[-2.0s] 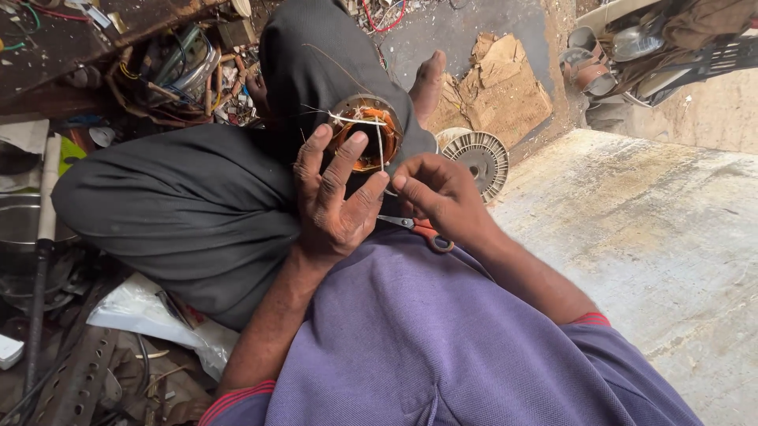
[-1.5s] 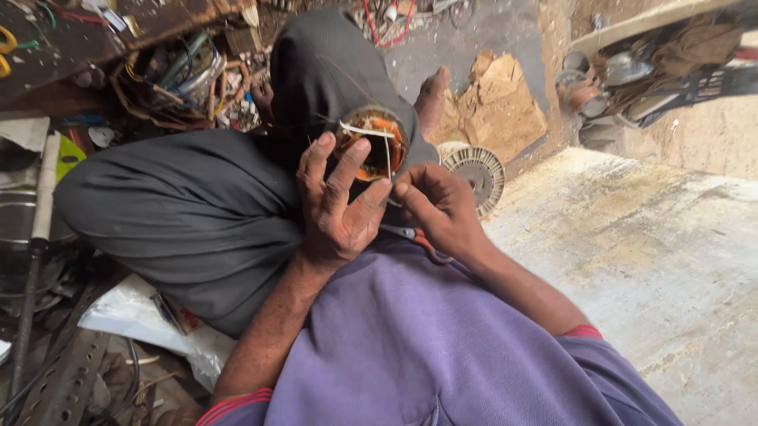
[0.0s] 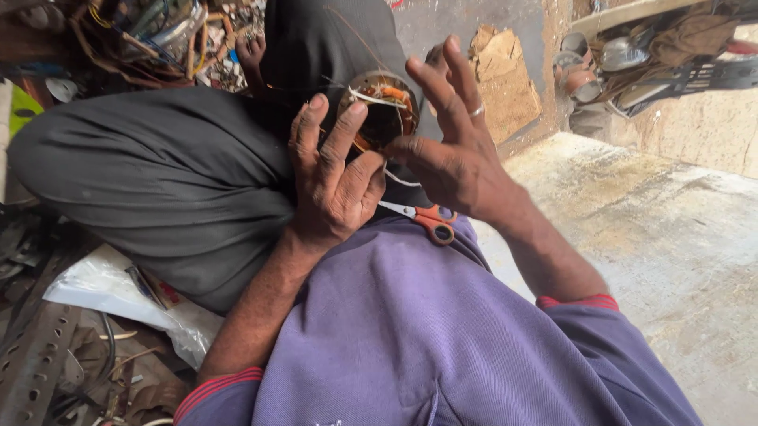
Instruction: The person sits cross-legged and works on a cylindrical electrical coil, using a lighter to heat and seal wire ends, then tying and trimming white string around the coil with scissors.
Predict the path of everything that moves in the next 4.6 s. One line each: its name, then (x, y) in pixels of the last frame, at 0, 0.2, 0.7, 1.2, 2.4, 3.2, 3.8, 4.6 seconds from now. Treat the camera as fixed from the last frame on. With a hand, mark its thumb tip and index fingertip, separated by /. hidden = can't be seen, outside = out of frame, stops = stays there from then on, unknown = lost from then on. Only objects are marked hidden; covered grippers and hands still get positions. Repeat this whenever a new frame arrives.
cylindrical copper-wound coil: (381, 111) (381, 117) (380, 110) (379, 110) (388, 112) (401, 116) (402, 127) (391, 113)
left hand: (381, 152)/(374, 153) (380, 156)/(372, 155) (394, 163)/(380, 155) (389, 153)/(376, 157) (370, 115)/(379, 114) (401, 107)/(408, 113) (413, 106)/(411, 101) (388, 161)/(377, 161)
right hand: (384, 160)/(391, 148) (388, 166)/(398, 154) (390, 165)/(400, 153) (390, 165)/(397, 147) (401, 142)/(422, 141) (417, 135)/(426, 138) (419, 128)/(420, 129) (414, 128)/(429, 108)

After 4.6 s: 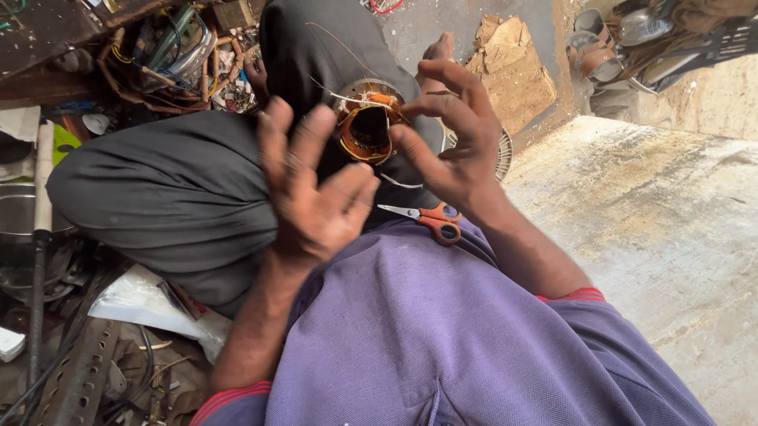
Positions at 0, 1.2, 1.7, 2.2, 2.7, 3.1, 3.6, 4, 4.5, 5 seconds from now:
cylindrical copper-wound coil: (371, 121) (363, 132) (362, 144) (371, 134) (393, 141) (395, 135) (398, 117) (397, 116) stops
left hand: (370, 168)/(359, 170) (310, 113)/(313, 107) (263, 79)/(264, 77) (361, 131)/(339, 105) (397, 115)/(393, 114) (402, 105)/(394, 107) (418, 122)/(416, 119) (414, 123)/(408, 123) (409, 114)/(403, 128) (411, 116)/(405, 126)
right hand: (395, 134)/(408, 113) (389, 111)/(390, 99) (346, 124)/(350, 118) (412, 95)/(395, 94) (431, 167)/(427, 128) (435, 129)/(429, 125) (431, 132)/(427, 128) (426, 132)/(430, 125) (442, 128)/(437, 118) (449, 110)/(443, 113)

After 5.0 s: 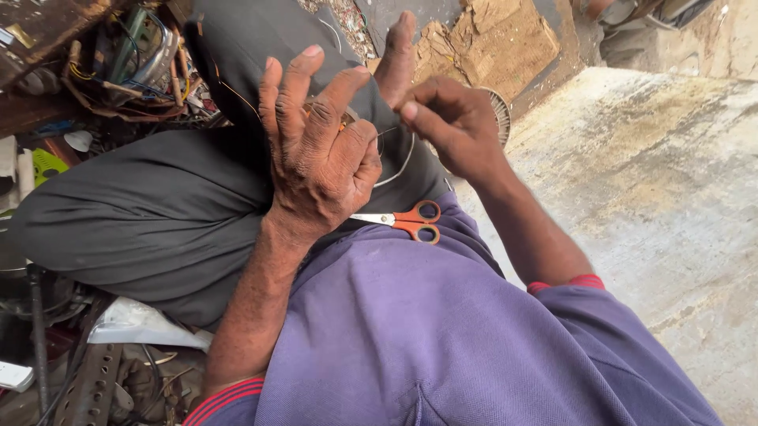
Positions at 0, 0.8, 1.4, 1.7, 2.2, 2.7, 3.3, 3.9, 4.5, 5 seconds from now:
left hand: (363, 129)/(360, 139) (367, 131)/(363, 142) (370, 135)/(364, 141) (371, 130)/(361, 141) (369, 127)/(361, 136) (368, 134)/(363, 142) (374, 135)/(369, 135) stops
right hand: (410, 112)/(406, 113) (392, 138)/(394, 127) (392, 151)/(383, 139) (390, 161)/(390, 147) (394, 156)/(395, 145) (400, 122)/(405, 105) (401, 128)/(392, 134) (414, 129)/(414, 125) (412, 120)/(417, 110) (409, 129)/(421, 100)

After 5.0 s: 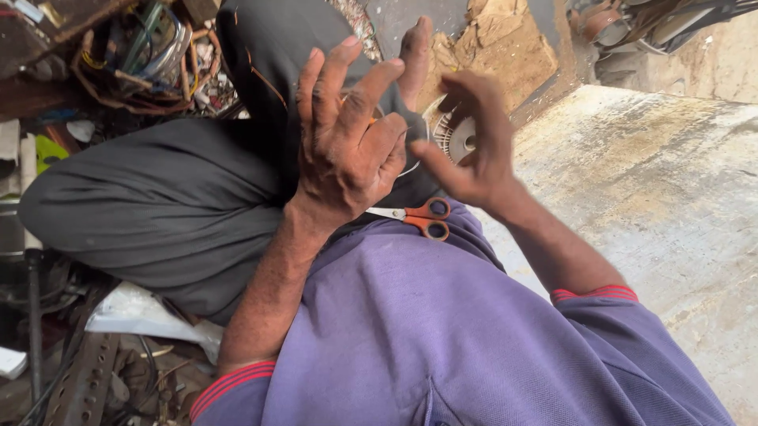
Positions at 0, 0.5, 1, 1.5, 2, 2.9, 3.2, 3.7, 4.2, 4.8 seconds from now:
cylindrical copper-wound coil: (370, 121) (370, 121) (370, 120) (368, 138) (333, 148) (332, 137) (330, 138) (329, 134) (333, 130) (340, 132)
left hand: (392, 128)/(387, 133) (401, 126)/(392, 131) (393, 126)/(385, 135) (393, 133)/(384, 135) (381, 169)/(346, 114) (369, 171)/(357, 116) (382, 158)/(375, 151) (378, 159)/(376, 150) (380, 157)/(382, 146) (396, 174)/(397, 164)
right hand: (428, 120)/(439, 93) (429, 124)/(436, 112) (417, 138)/(432, 114) (407, 153)/(419, 127) (396, 152)/(398, 142) (395, 161)/(390, 150) (385, 147)/(379, 166) (387, 156)/(382, 150) (396, 168)/(391, 159) (396, 162)/(384, 149)

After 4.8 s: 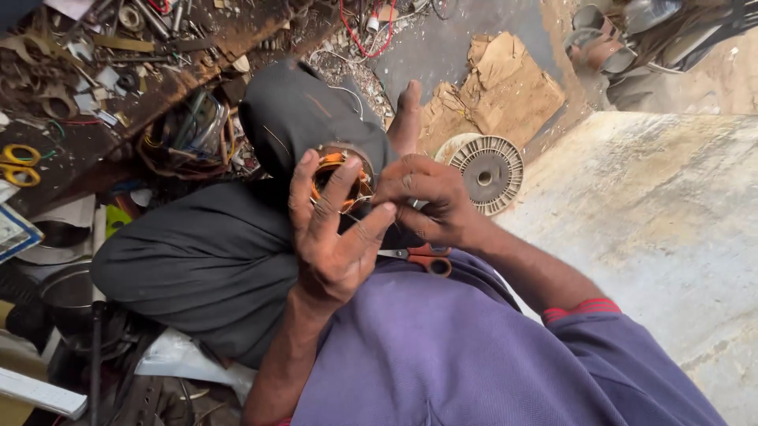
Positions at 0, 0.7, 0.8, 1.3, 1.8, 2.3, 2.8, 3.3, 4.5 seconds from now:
cylindrical copper-wound coil: (340, 179) (343, 174) (342, 175) (341, 168) (341, 167) (341, 166) (337, 165) (339, 163) (345, 161)
orange-handled scissors: (418, 256) (418, 256) (418, 256) (418, 256) (418, 256) (418, 256) (418, 256) (415, 245) (404, 218)
left hand: (391, 211)/(390, 203) (382, 184)/(370, 185) (381, 183)/(370, 181) (385, 181)/(375, 180) (382, 186)/(377, 185) (384, 180)/(376, 180) (381, 180)/(374, 180) (374, 179)/(366, 178) (366, 182)/(355, 178)
right hand: (393, 200)/(379, 190) (396, 187)/(394, 175) (395, 187)/(386, 178) (402, 190)/(391, 181) (396, 184)/(394, 178) (394, 181)/(394, 179) (400, 187)/(401, 162) (434, 263)/(408, 235) (437, 246)/(391, 206)

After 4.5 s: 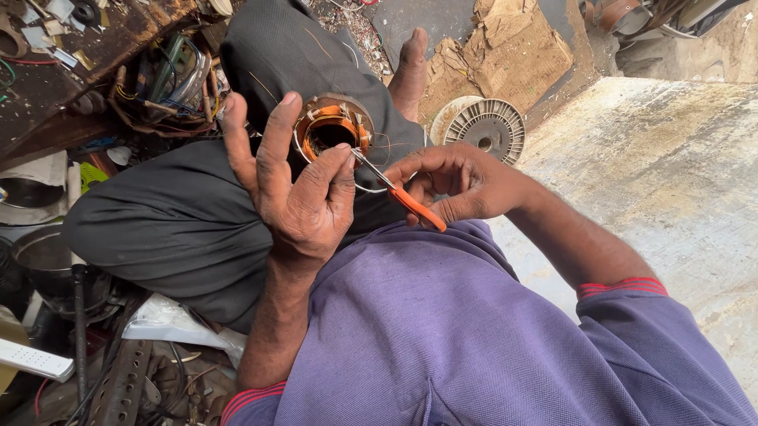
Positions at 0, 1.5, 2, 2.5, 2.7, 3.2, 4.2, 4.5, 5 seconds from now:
cylindrical copper-wound coil: (334, 129) (318, 154) (318, 154) (318, 154) (318, 154) (323, 146) (323, 135) (318, 132) (325, 147)
orange-handled scissors: (399, 194) (413, 232) (404, 235) (410, 238) (404, 233) stops
right hand: (434, 226)/(386, 180) (430, 247)/(421, 231) (418, 247)/(408, 231) (423, 233)/(414, 220) (413, 179)/(411, 165) (380, 165)/(378, 149) (392, 154)/(392, 148) (389, 158)/(386, 141) (376, 172)/(376, 153)

